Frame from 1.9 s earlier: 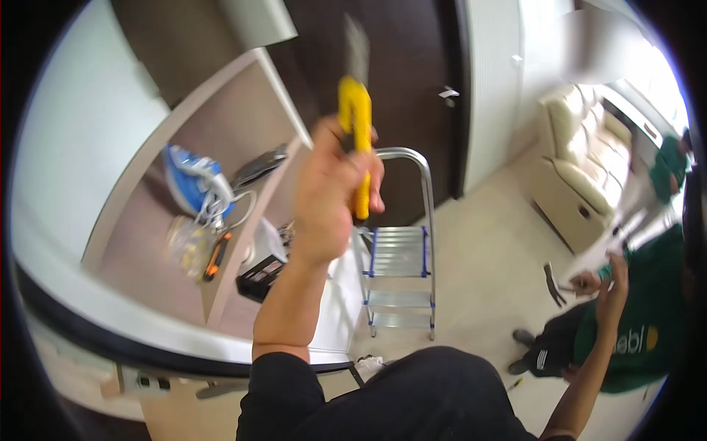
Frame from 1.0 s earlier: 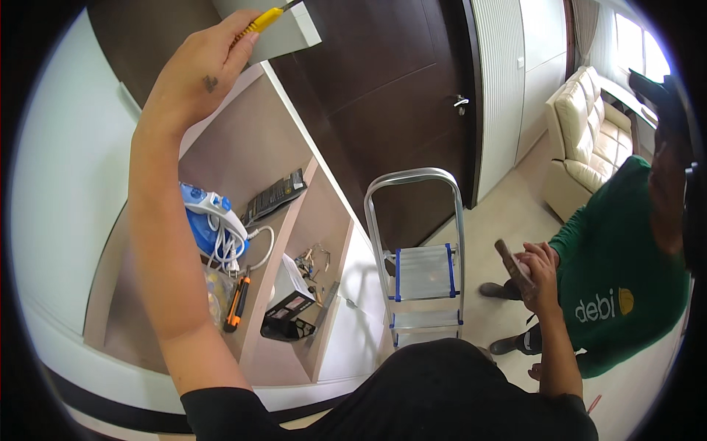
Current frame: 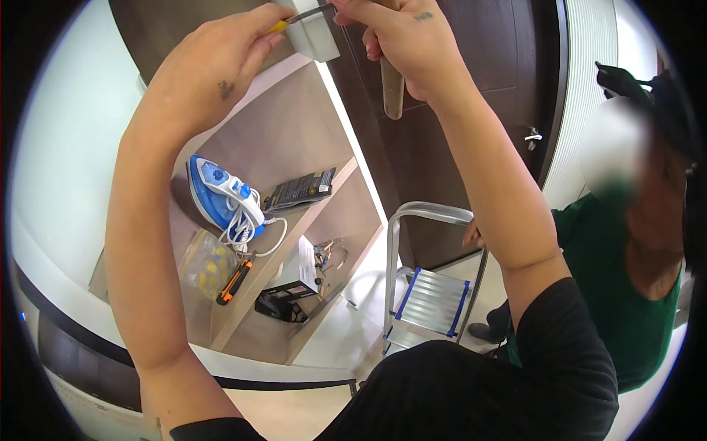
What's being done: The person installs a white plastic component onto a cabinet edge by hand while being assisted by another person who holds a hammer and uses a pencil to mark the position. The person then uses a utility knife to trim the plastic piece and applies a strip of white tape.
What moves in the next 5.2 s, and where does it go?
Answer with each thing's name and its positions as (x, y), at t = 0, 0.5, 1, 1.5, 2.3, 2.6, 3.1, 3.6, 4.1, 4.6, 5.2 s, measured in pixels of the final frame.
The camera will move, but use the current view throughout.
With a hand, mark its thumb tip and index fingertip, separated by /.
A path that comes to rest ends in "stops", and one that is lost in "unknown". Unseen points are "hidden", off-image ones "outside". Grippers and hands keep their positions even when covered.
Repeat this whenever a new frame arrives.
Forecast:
yellow utility knife: (277, 26) (280, 31) (274, 32) (271, 35) (267, 41) (268, 39) (270, 38) (273, 36) (278, 35) (275, 36) (272, 36)
claw hammer with wooden handle: (391, 61) (388, 66) (384, 67) (383, 70) (382, 75) (383, 78) (398, 80) (442, 92) (392, 69) (367, 74) (363, 75)
left hand: (273, 39)/(288, 19) (273, 45)/(276, 30) (272, 45)/(278, 26) (271, 44)/(277, 28) (273, 47)/(279, 27) (265, 48)/(272, 29) (277, 47)/(283, 28) (280, 46)/(282, 29) (280, 46)/(283, 30) (280, 47)/(277, 36) (272, 48)/(271, 36)
right hand: outside/(336, 13) (336, 9)/(332, 18) (329, 17)/(327, 19) (328, 22)/(328, 20) (329, 21)/(328, 22) (327, 23)/(326, 22) (357, 4)/(360, 18) (439, 72)/(420, 65) (381, 70)/(382, 70) (358, 75)/(361, 69) (353, 75)/(357, 69)

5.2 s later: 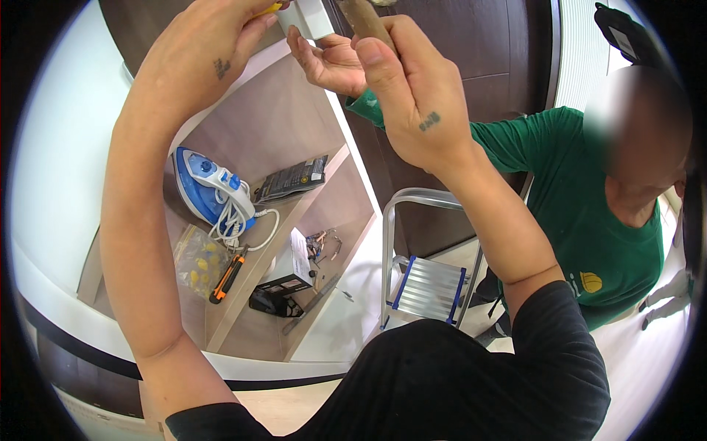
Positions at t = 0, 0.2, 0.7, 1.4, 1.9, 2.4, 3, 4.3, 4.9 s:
yellow utility knife: (271, 9) (275, 7) (274, 9) (275, 8) (270, 8) (271, 10) (253, 20) (225, 31) (150, 56)
claw hammer with wooden handle: (374, 44) (379, 48) (374, 43) (373, 47) (376, 47) (401, 52) (427, 182) (430, 237) (431, 242)
left hand: (270, 20)/(269, 10) (278, 18)/(276, 8) (279, 20)/(275, 12) (274, 21)/(272, 11) (274, 20)/(274, 10) (273, 18)/(271, 9) (256, 23)/(267, 4) (226, 37)/(232, 23) (148, 47)/(156, 22)
right hand: (362, 45)/(363, 43) (365, 46)/(367, 48) (362, 43)/(360, 38) (364, 43)/(360, 47) (362, 37)/(357, 52) (398, 47)/(378, 56) (422, 203)/(410, 190) (432, 255)/(421, 247) (434, 260)/(423, 254)

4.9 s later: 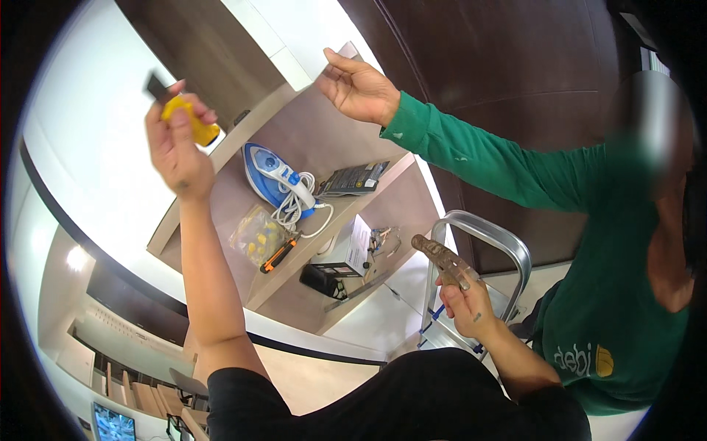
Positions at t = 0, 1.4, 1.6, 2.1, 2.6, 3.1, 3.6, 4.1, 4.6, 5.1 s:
yellow utility knife: (184, 115) (387, 273) (360, 218) (262, 70) (274, 64) (278, 62) (273, 61) (276, 60) (275, 62) (263, 68)
claw hammer with wooden handle: (449, 271) (433, 292) (434, 265) (443, 175) (450, 185) (454, 191) (454, 189) (422, 144) (403, 88) (361, 72)
left hand: (179, 111)/(183, 86) (385, 275)/(395, 269) (358, 225)/(363, 208) (260, 79)/(267, 58) (270, 71)/(282, 49) (273, 71)/(285, 46) (268, 68)/(279, 44) (269, 66)/(281, 45) (270, 69)/(280, 46) (262, 76)/(272, 52)
right hand: (444, 289)/(438, 280) (425, 290)/(427, 288) (422, 273)/(430, 261) (428, 189)/(429, 165) (437, 199)/(433, 176) (442, 203)/(438, 180) (441, 200)/(436, 177) (405, 157)/(409, 129) (373, 83)/(381, 73) (322, 59)/(336, 46)

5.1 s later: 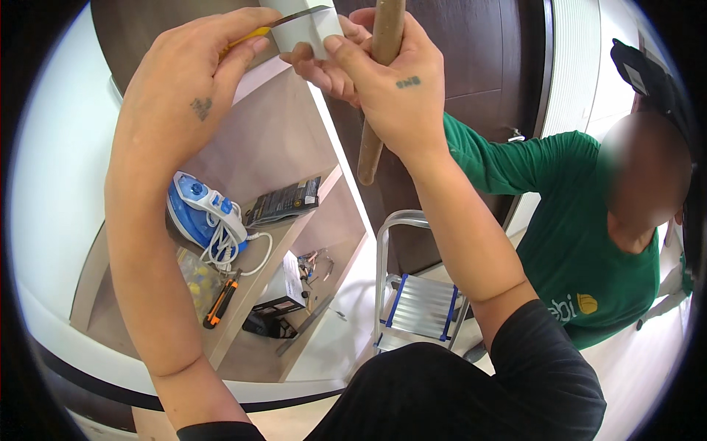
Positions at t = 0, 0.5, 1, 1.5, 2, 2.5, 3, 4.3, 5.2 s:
yellow utility knife: (257, 33) (250, 38) (248, 39) (247, 45) (282, 26) outside (310, 13) (220, 330) (219, 317)
claw hammer with wooden handle: (382, 57) (401, 66) (395, 70) (387, 75) (424, 82) (440, 68) (412, 84) (368, 306) (439, 310)
left hand: (259, 41)/(271, 19) (255, 41)/(274, 14) (258, 43)/(260, 27) (266, 46)/(269, 29) (244, 56)/(260, 30) (254, 37)/(224, 22) (284, 49)/(243, 32) (230, 332)/(227, 312) (220, 323)/(215, 306)
right hand: (344, 34)/(353, 27) (392, 49)/(362, 58) (386, 64)/(370, 77) (385, 74)/(369, 83) (384, 76)/(369, 65) (325, 96)/(305, 68) (315, 121)/(293, 86) (350, 302)/(352, 294) (421, 311)/(425, 304)

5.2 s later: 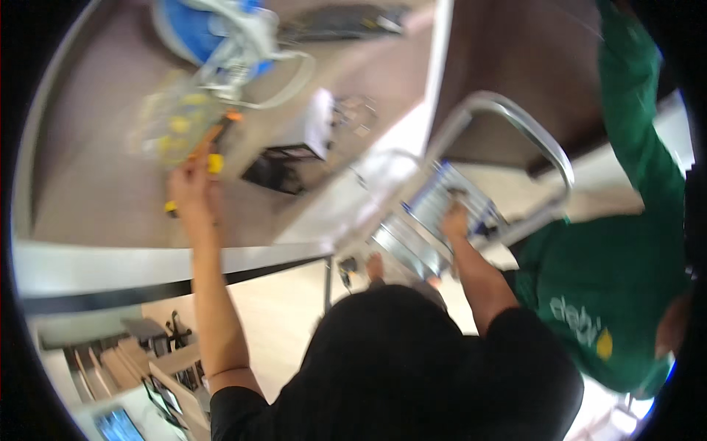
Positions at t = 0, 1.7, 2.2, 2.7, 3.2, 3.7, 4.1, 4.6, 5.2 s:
yellow utility knife: (205, 173) (177, 218) stops
right hand: (442, 209)/(447, 203) outside unknown

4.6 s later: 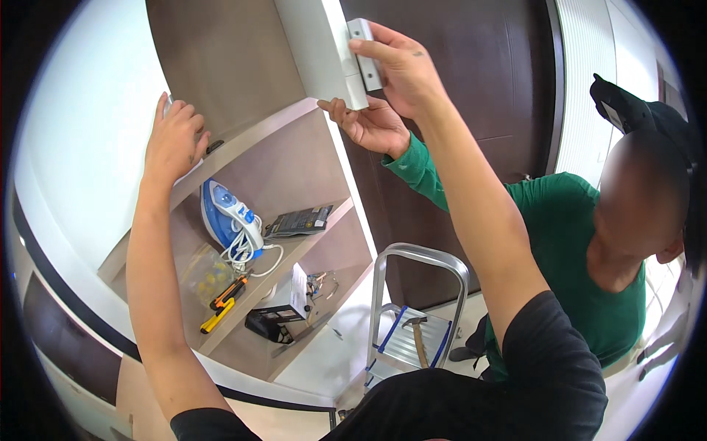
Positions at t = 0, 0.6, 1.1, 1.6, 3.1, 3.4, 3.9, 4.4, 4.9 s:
silver-white L-shaped cabinet handle: (366, 54) (330, 45) (306, 50) (354, 83) (368, 50) (350, 44) (338, 42) (356, 37) (353, 48)
white cabinet door with edge handle: (91, 127) (108, 116) stops
left hand: (201, 135)/(196, 132) (331, 77)/(316, 87) (312, 69)/(300, 86) (339, 90)/(329, 101) (326, 59)/(326, 37) (343, 60)/(332, 58) (341, 49)/(330, 54) (347, 55)/(337, 40) (343, 51)/(331, 27)
right hand: (355, 41)/(345, 29) (324, 27)/(321, 27) (297, 38)/(301, 30) (384, 66)/(340, 37) (386, 53)/(368, 44) (365, 45)/(354, 37) (351, 40)/(343, 39) (369, 44)/(363, 31) (380, 47)/(357, 42)

